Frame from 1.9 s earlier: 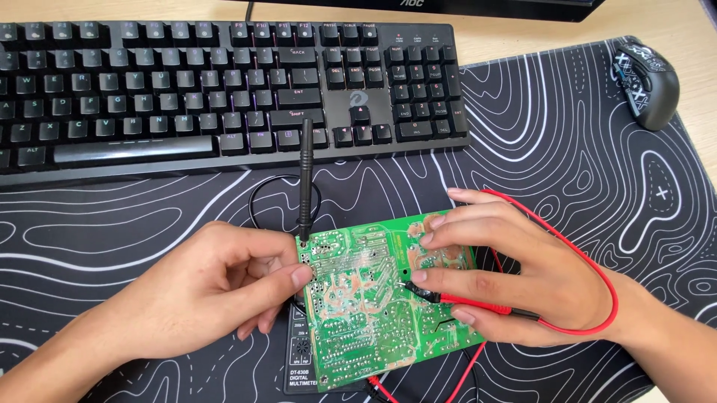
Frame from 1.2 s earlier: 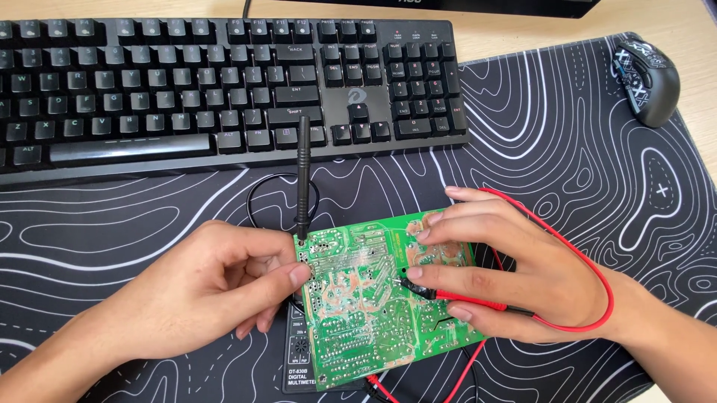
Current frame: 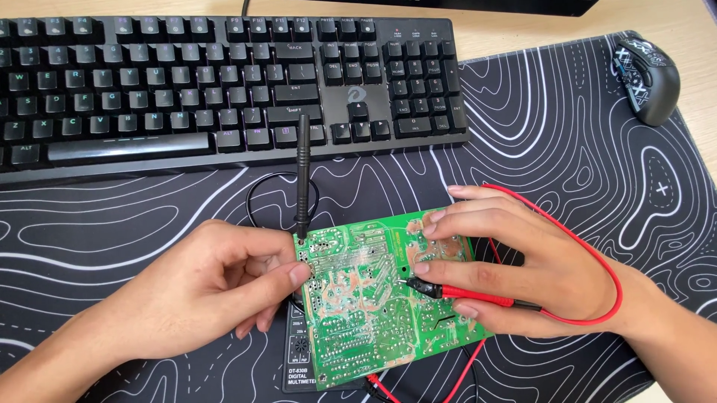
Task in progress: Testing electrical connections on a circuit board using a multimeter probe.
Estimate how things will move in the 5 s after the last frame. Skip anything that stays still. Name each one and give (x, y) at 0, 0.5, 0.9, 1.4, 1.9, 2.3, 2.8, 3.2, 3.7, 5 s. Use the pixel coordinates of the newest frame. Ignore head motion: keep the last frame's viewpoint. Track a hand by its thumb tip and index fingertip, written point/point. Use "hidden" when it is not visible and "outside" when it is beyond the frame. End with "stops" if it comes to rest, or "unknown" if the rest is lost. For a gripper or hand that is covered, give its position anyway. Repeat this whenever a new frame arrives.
red multimeter probe: (475, 297) (485, 288) (516, 240) (509, 240) (517, 238) (517, 238) (518, 238) (516, 238) (507, 243) (522, 258)
right hand: (461, 306)/(421, 278) (472, 295)/(429, 268) (500, 245)/(467, 218) (494, 245)/(462, 217) (501, 246)/(471, 218) (500, 245)/(472, 219) (500, 245)/(473, 219) (497, 243)/(473, 220) (490, 251)/(462, 223) (504, 263)/(465, 233)

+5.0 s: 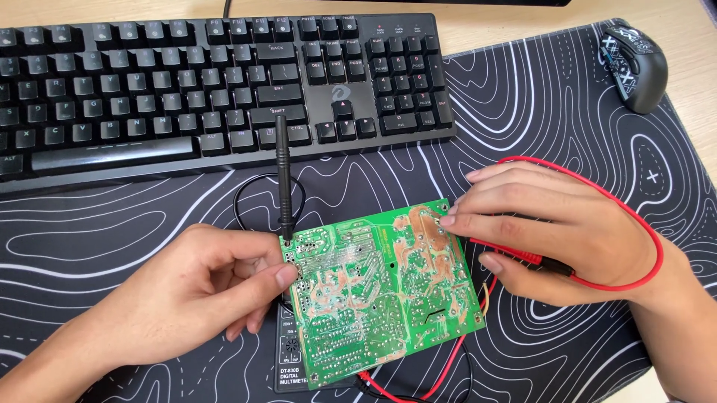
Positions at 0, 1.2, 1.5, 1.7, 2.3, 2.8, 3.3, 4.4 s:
red multimeter probe: (506, 251) (509, 256) (512, 251) (508, 243) (505, 240) (504, 239) (501, 234) (493, 229)
right hand: (490, 257)/(451, 228) (483, 254)/(446, 240) (485, 255)/(450, 237) (482, 251)/(451, 230) (480, 246)/(450, 225) (479, 244)/(451, 223) (477, 240)/(449, 220) (472, 236)/(439, 212)

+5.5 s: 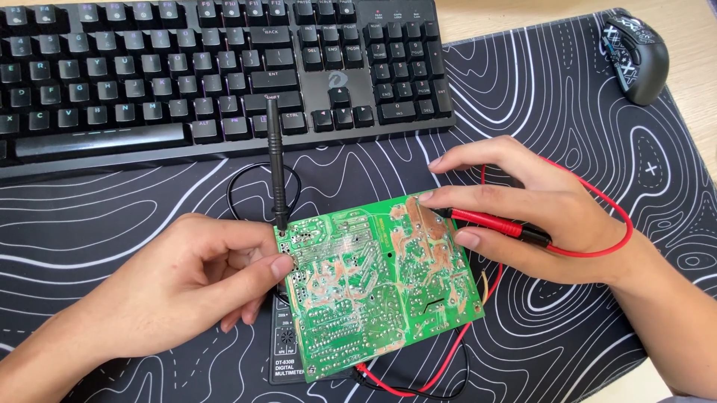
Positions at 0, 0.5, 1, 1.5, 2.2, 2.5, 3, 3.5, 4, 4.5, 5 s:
red multimeter probe: (485, 221) (487, 221) (490, 232) (494, 241) (491, 232) (491, 236) (487, 229) (488, 233) (488, 230) (486, 237) (475, 232)
right hand: (464, 232)/(430, 201) (468, 229)/(430, 204) (466, 240)/(428, 218) (469, 248)/(430, 234) (466, 237)/(429, 218) (467, 241)/(428, 225) (463, 236)/(426, 214) (466, 236)/(427, 220) (467, 234)/(430, 218) (461, 240)/(426, 227) (457, 233)/(420, 215)

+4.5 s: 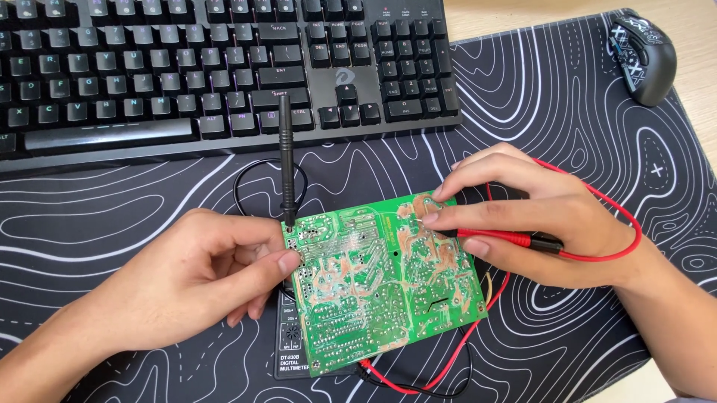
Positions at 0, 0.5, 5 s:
red multimeter probe: (493, 236) (481, 231) (497, 203)
left hand: (298, 262)/(260, 303) (298, 262)/(260, 303) (180, 153)/(182, 191)
right hand: (467, 239)/(433, 225) (463, 231)/(426, 214) (467, 216)/(462, 201)

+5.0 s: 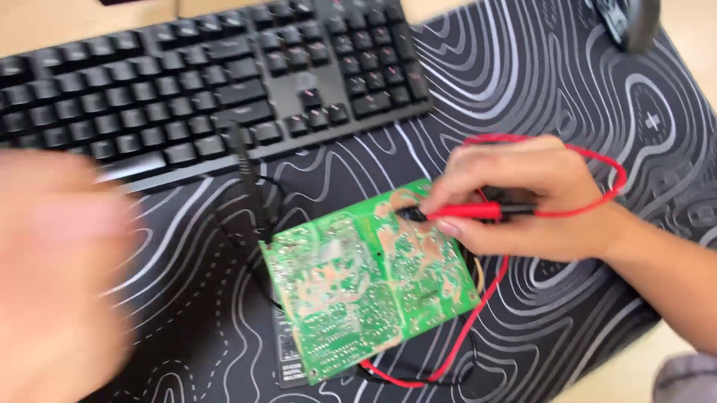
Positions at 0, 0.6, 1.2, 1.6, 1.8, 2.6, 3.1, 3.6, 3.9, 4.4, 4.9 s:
red multimeter probe: (465, 210) (405, 224) (410, 232) (412, 234) (407, 237) (396, 236) (396, 243) (399, 249) (400, 249) (402, 255) (399, 255)
black multimeter probe: (249, 181) (262, 188) (237, 202) (247, 194) (248, 193) (246, 193) stops
left hand: (158, 207)/(168, 240) (281, 225)/(262, 252) (270, 236)/(270, 256) (275, 234)/(230, 281) (275, 235)/(243, 284) (274, 235)/(242, 282) (274, 235)/(245, 281) (273, 233)/(231, 279) stops
right hand: (438, 227)/(431, 213) (380, 245)/(370, 235) (394, 249)/(379, 239) (392, 251)/(377, 240) (390, 254)/(373, 241) (381, 254)/(359, 237) (377, 257)/(359, 245) (375, 262)/(353, 255) (373, 261)/(352, 253) (376, 264)/(356, 256) (375, 267)/(353, 257)

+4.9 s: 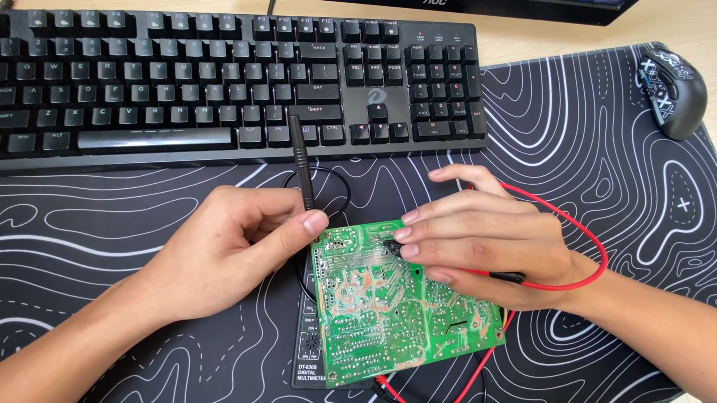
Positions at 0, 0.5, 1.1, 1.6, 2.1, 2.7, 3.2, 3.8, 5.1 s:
red multimeter probe: (458, 266) (460, 269) (460, 271) (459, 271) (465, 273) (471, 277) (473, 278) (480, 279) (482, 277)
right hand: (427, 274)/(409, 259) (429, 275)/(411, 261) (428, 276)/(408, 261) (426, 274)/(410, 260) (432, 268)/(416, 262) (441, 269)/(421, 266) (443, 266)/(423, 267) (451, 267)/(428, 268) (454, 269)/(433, 264)

